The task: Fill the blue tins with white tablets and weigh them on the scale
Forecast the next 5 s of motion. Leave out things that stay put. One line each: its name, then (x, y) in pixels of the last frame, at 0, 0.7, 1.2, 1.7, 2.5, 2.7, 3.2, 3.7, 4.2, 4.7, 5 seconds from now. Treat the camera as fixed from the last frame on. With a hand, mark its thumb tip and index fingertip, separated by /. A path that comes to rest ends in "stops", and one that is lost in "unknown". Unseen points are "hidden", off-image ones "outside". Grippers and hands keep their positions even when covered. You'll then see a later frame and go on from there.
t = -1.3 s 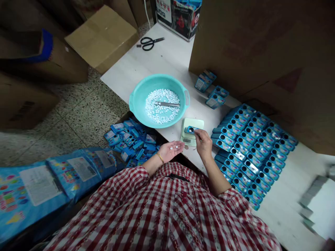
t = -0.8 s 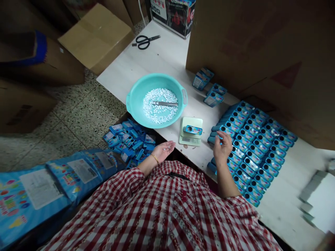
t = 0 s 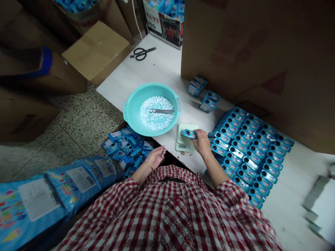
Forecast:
blue tin: (189, 134) (206, 110) stops
blue tin: hidden (215, 148) (191, 139) stops
metal blade: (162, 112) (162, 112) (162, 112) (162, 112) (160, 121) (157, 120) stops
handful of white tablets: hidden hidden hidden hidden hidden (153, 116) (164, 143) (167, 155) (171, 151) (165, 155) (168, 162)
left hand: (163, 150)/(164, 147) (167, 151)/(168, 148) (169, 151)/(172, 149) (153, 114)/(153, 111) (164, 108)/(164, 109) (149, 109)/(152, 109) (164, 135)/(167, 134) (167, 150)/(169, 151) (170, 145)/(172, 145) (166, 149)/(167, 149) (169, 155)/(171, 156)
right hand: (193, 138)/(193, 131) (216, 151)/(216, 149) (190, 143)/(187, 142) (186, 164)/(182, 160) (201, 179)/(197, 174) (197, 173)/(193, 170) (167, 146)/(165, 139) (165, 163)/(161, 160) (189, 140)/(186, 137) (201, 149)/(200, 147) (179, 165)/(177, 163)

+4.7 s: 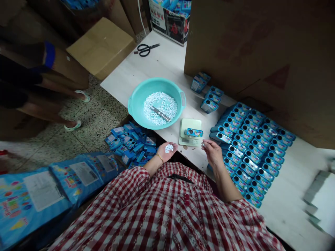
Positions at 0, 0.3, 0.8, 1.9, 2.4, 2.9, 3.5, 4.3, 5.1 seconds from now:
blue tin: (194, 132) (194, 132) (194, 132) (194, 132) (190, 133) (188, 139) (191, 138) (194, 130) (194, 130)
handful of white tablets: (169, 149) (171, 155) (166, 157) (169, 155) (171, 142) (177, 138) (177, 138) (172, 152) (173, 159)
left hand: (169, 143)/(171, 143) (173, 149)/(175, 150) (168, 151)/(170, 152) (171, 149)/(174, 151) (171, 136)/(174, 137) (178, 131)/(181, 132) (178, 130)/(180, 132) (174, 147)/(178, 147) (178, 153)/(179, 154)
right hand: (205, 142)/(204, 140) (183, 158)/(181, 156) (190, 137)/(191, 138) (205, 145)/(207, 140) (195, 137)/(195, 131) (194, 143)/(192, 135) (197, 142)/(196, 134) (179, 158)/(175, 151) (177, 164)/(174, 163)

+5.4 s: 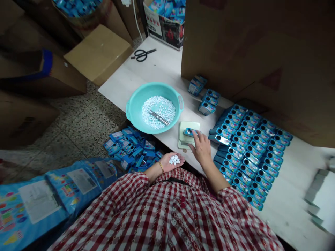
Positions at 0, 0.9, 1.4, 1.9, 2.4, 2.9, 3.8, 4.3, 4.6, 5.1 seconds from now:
blue tin: (192, 133) (205, 113) stops
blue tin: hidden (217, 139) (193, 135) (205, 145) stops
pale green digital scale: (189, 135) (189, 135) (189, 136) (199, 146) stops
handful of white tablets: (174, 160) (172, 153) (177, 158) (181, 164) (186, 169) (193, 177) (186, 167) (181, 160) (180, 162) (178, 161)
left hand: (177, 154)/(180, 155) (173, 147)/(175, 148) (178, 131)/(180, 133) (190, 141)/(192, 141) (191, 162)/(196, 163) (198, 169)/(199, 172) (188, 159)/(193, 161) (185, 156)/(188, 158) (184, 156)/(187, 158) (180, 154)/(183, 155)
right hand: (189, 145)/(189, 136) (219, 144)/(219, 139) (191, 138)/(189, 137) (206, 150)/(204, 145) (191, 174)/(188, 167) (199, 180)/(196, 177) (207, 146)/(203, 143) (181, 171)/(178, 170) (181, 170)/(176, 168) (209, 147)/(210, 140)

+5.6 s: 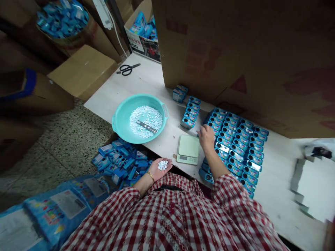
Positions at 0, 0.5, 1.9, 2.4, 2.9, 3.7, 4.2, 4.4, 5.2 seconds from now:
blue tin: (204, 133) (202, 142) (191, 150) (191, 150) (191, 150) (191, 150) (191, 150) (191, 150) (195, 149)
handful of white tablets: (163, 165) (168, 164) (172, 164) (176, 156) (160, 163) (165, 172) (161, 169) (161, 168) (166, 171)
left hand: (164, 159)/(166, 160) (170, 158)/(173, 159) (175, 158)/(177, 157) (178, 151)/(181, 150) (162, 156)/(163, 158) (168, 164)/(169, 168) (165, 162)/(166, 165) (165, 162)/(167, 162) (180, 150)/(182, 146)
right hand: (198, 132)/(198, 127) (204, 147)/(200, 143) (176, 165)/(173, 162) (189, 149)/(187, 146) (179, 168)/(177, 165) (171, 175)/(169, 169) (195, 155)/(200, 145) stops

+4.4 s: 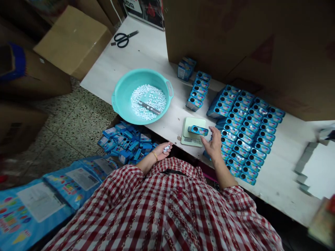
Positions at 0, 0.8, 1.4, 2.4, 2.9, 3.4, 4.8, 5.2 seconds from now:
blue tin: (198, 130) (202, 131) (203, 132) (203, 132) (203, 132) (201, 131) (193, 110) (193, 110)
blue tin: hidden hidden hidden hidden hidden hidden (205, 127) (204, 133)
handful of white tablets: (166, 149) (171, 151) (175, 153) (176, 148) (171, 148) (166, 147) (171, 144) (175, 147)
left hand: (170, 143)/(172, 144) (185, 132)/(187, 129) (178, 146)/(180, 149) (178, 142)/(183, 143) (174, 143)/(177, 142) (169, 142)/(172, 141) (174, 138)/(177, 138) (177, 137)/(184, 139)
right hand: (203, 137)/(209, 128) (202, 138)/(207, 127) (181, 155)/(177, 151) (212, 134)/(209, 132) (213, 139)/(217, 131) (203, 135)/(205, 126) (211, 132)/(206, 129) (181, 149)/(177, 142)

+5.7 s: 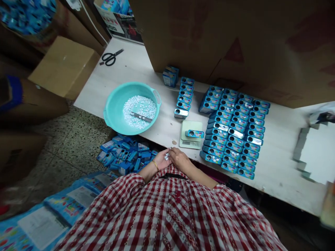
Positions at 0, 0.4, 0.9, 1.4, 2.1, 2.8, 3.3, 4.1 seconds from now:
handful of white tablets: (167, 157) (175, 147) (171, 152) (172, 151) (173, 149) (169, 155) (171, 149) hidden
left hand: (170, 148)/(172, 150) (177, 141)/(182, 142) (174, 144)/(178, 145) (172, 148)/(180, 149) (177, 142)/(181, 141) (172, 148)/(178, 147) (176, 142)/(182, 142) (170, 146)/(172, 148)
right hand: (170, 156)/(168, 153) (186, 144)/(182, 142) (179, 152)/(174, 147) (170, 159)/(167, 156) (195, 135)/(191, 132) (175, 160)/(172, 157) (194, 136)/(190, 134) (189, 142)/(187, 138)

